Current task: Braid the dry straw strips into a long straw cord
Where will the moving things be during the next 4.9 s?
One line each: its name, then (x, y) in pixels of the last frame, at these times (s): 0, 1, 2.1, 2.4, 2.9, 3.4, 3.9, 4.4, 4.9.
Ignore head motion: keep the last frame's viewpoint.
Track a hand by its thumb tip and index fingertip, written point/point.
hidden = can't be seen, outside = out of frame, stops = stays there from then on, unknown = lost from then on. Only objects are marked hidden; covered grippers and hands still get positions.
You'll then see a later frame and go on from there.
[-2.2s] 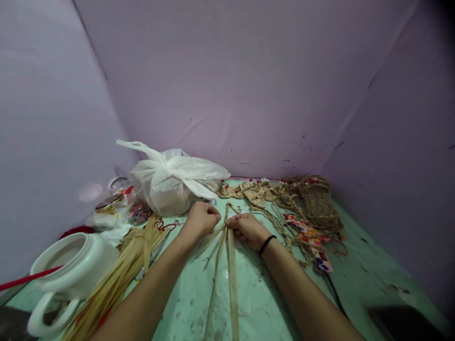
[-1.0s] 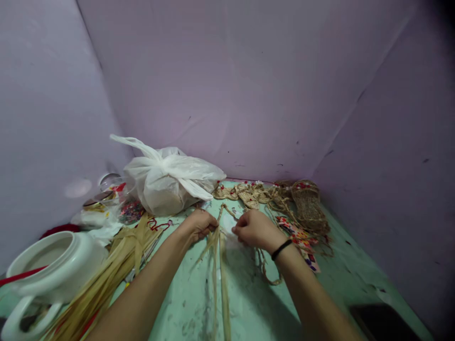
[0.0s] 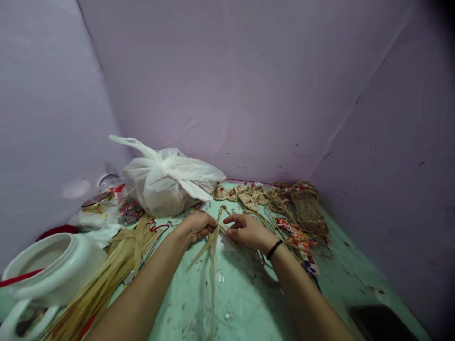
left hand: (217, 225)/(211, 226) (219, 224)/(211, 226) (217, 227)/(216, 229) (215, 229)/(216, 234) (220, 238)/(218, 233) (215, 222)/(217, 228) (219, 232)/(219, 236) (216, 232)/(217, 233) (217, 229)/(218, 231)

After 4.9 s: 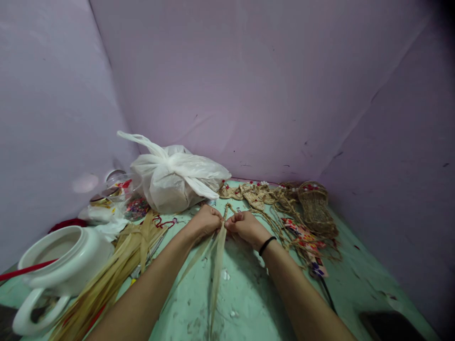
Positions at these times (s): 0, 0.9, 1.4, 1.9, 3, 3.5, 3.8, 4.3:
left hand: (223, 227)/(224, 228) (223, 227)/(223, 228) (222, 232)/(220, 233) (227, 233)/(226, 235) (226, 229)/(225, 232) (226, 228)/(223, 229) (224, 233)/(225, 234) (225, 239)/(225, 238)
right hand: (225, 226)/(227, 229) (228, 229)/(227, 229) (229, 228)/(229, 229) (229, 231)/(230, 230) (229, 235)/(227, 239) (228, 226)/(229, 228) (230, 232)/(236, 233) (230, 232)/(234, 233)

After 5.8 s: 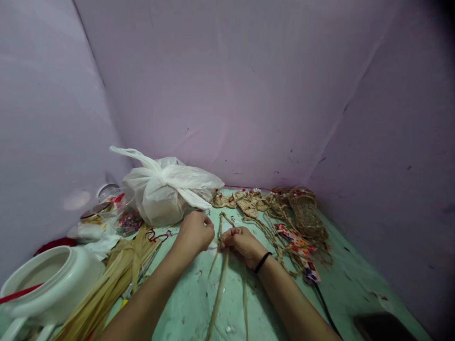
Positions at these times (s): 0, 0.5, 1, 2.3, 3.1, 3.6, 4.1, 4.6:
single dry straw strip: hidden hidden hidden hidden (133, 274) (136, 270) (153, 275) (154, 277)
left hand: (216, 229)/(215, 230) (218, 230)/(219, 227) (221, 243)/(218, 243) (217, 245)/(218, 247) (140, 241)/(146, 238) (140, 238)/(141, 232) (158, 231)/(155, 235) (175, 233)/(175, 234)

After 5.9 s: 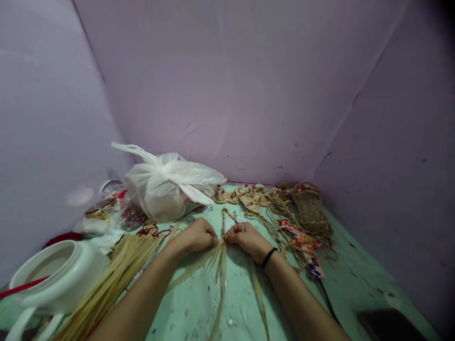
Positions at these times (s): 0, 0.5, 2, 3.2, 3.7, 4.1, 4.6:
single dry straw strip: (192, 268) (197, 275) (199, 284) hidden hidden hidden hidden
left hand: (215, 243)/(216, 248) (223, 244)/(218, 249) (228, 241)/(223, 243) (224, 239)/(217, 239) (219, 237)/(214, 237) (219, 242)/(216, 243) (220, 249)/(219, 253)
right hand: (226, 240)/(229, 242) (226, 241)/(229, 242) (227, 241)/(229, 243) (229, 249)/(228, 255) (230, 233)/(230, 235) (222, 241)/(226, 246) (227, 244)/(227, 245)

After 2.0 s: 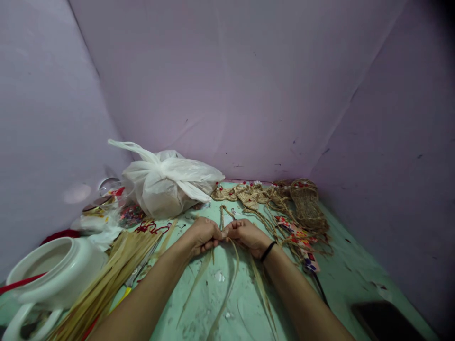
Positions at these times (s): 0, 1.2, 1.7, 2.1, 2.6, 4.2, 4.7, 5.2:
left hand: (226, 237)/(220, 239) (222, 235)/(215, 235) (217, 233)/(212, 233) (217, 238)/(214, 239) (218, 245)/(216, 249) unknown
right hand: (225, 237)/(226, 238) (227, 244)/(226, 251) (228, 229)/(228, 231) (220, 237)/(224, 242) (225, 240)/(224, 240) (231, 243)/(229, 247) (231, 241)/(229, 247) (220, 251)/(221, 255)

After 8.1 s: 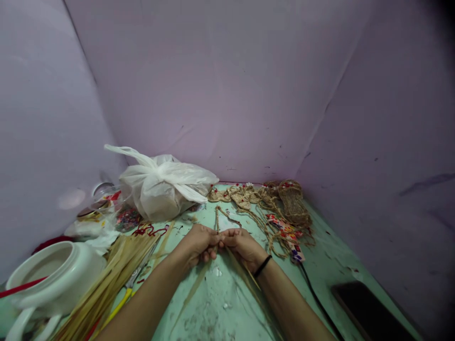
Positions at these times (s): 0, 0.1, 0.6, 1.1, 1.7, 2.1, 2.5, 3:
left hand: (219, 238)/(222, 245) (218, 243)/(218, 248) (215, 245)/(211, 246) (214, 243)/(207, 243) (213, 245)/(214, 246) (211, 245)/(214, 251) (210, 245)/(211, 252) (211, 248)/(210, 253)

